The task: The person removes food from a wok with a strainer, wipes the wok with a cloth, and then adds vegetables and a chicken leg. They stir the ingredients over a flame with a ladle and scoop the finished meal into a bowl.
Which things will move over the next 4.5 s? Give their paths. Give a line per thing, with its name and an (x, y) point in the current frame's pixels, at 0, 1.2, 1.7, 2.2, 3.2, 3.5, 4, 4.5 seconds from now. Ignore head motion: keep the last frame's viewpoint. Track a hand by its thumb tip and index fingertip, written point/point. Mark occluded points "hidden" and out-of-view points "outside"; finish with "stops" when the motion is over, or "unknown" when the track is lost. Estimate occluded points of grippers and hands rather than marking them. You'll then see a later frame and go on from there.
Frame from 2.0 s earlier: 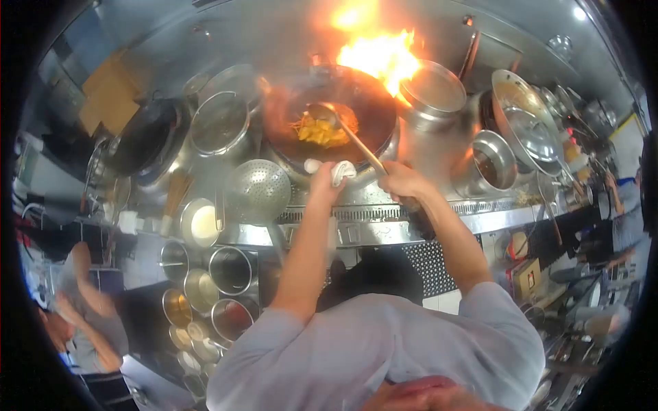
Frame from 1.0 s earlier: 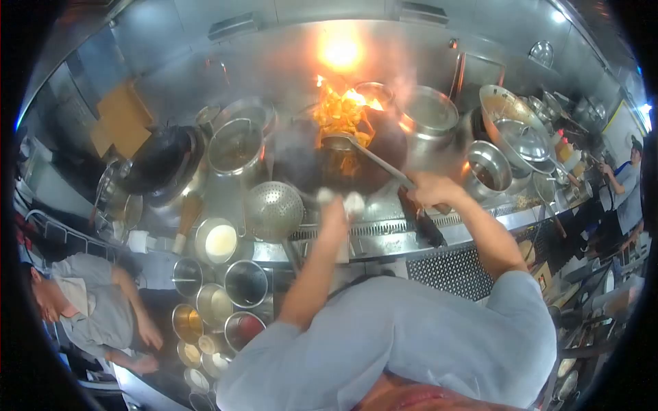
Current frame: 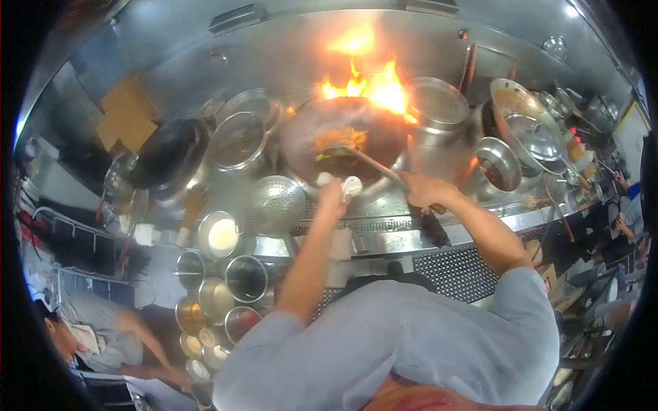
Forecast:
large black wok: (343, 142) (343, 157) (343, 150) (342, 145) (343, 156) (339, 146) stops
long metal ladle: (380, 169) (381, 163) (377, 166) (395, 174) (380, 155) (379, 169) (389, 165) (377, 163)
folded white cloth: (342, 184) (341, 215) (344, 214) (340, 186) (350, 221) (340, 185) (340, 193) (345, 195)
stir-fried chicken and vegetables: (340, 144) (342, 129) (343, 120) (344, 140) (336, 116) (332, 144) (337, 134) (337, 137)
left hand: (341, 183)/(341, 180) (340, 203)/(341, 199) (341, 203)/(339, 196) (339, 179)/(340, 177) (346, 209)/(346, 205) (339, 179)/(342, 178) (339, 190)/(341, 188) (343, 192)/(344, 189)
right hand: (413, 194)/(408, 186) (415, 188)/(407, 172) (406, 199)/(401, 178) (427, 199)/(419, 185) (410, 184)/(404, 164) (421, 192)/(409, 172) (423, 194)/(416, 175) (411, 193)/(398, 174)

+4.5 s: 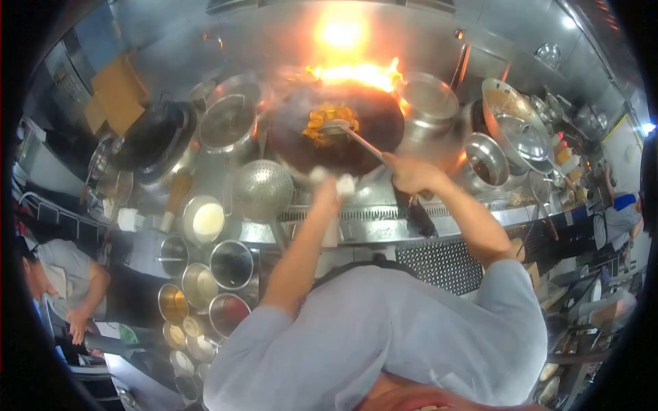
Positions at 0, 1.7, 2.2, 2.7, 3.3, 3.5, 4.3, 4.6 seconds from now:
large black wok: (335, 132) (346, 134) (337, 138) (343, 136) (452, 216) (500, 280) (485, 365) (480, 390)
long metal ladle: (370, 148) (374, 168) (341, 202) (374, 198) (461, 298) (487, 339) (453, 396) outside
folded white cloth: (335, 181) (326, 185) (314, 210) (317, 210) (372, 268) (430, 295) (466, 317) (468, 342)
stir-fried chicken and vegetables: (330, 121) (343, 148) (325, 149) (346, 147) (458, 229) (497, 281) (484, 375) outside
left hand: (333, 177)/(334, 175) (326, 179)/(330, 179) (320, 220)/(319, 210) (323, 212)/(325, 210) (377, 285)/(373, 273) (431, 298)/(431, 297) (467, 321)/(462, 327) (457, 347)/(458, 347)
right hand: (402, 180)/(390, 161) (381, 175)/(378, 178) (374, 261)/(376, 258) (386, 217)/(367, 226) (442, 319)/(442, 323) (466, 361)/(463, 355) (435, 390)/(437, 388) outside

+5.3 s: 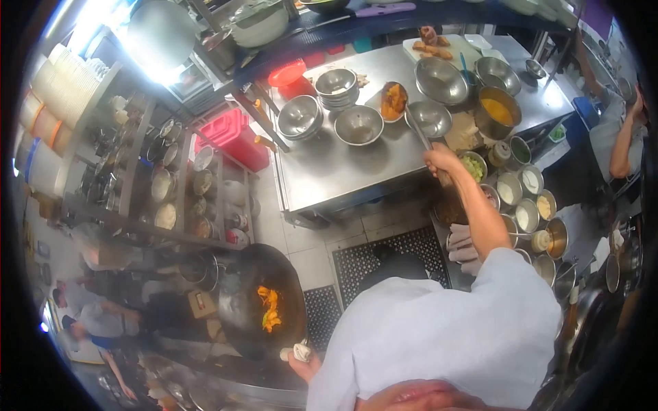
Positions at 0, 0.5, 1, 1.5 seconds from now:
left hand: (310, 347)/(303, 349) (305, 347)/(300, 348) (303, 343)/(296, 343) (289, 344)/(290, 339)
right hand: (426, 155)/(427, 156) (435, 154)/(436, 147) (439, 158)/(440, 150) (429, 164)/(430, 157)

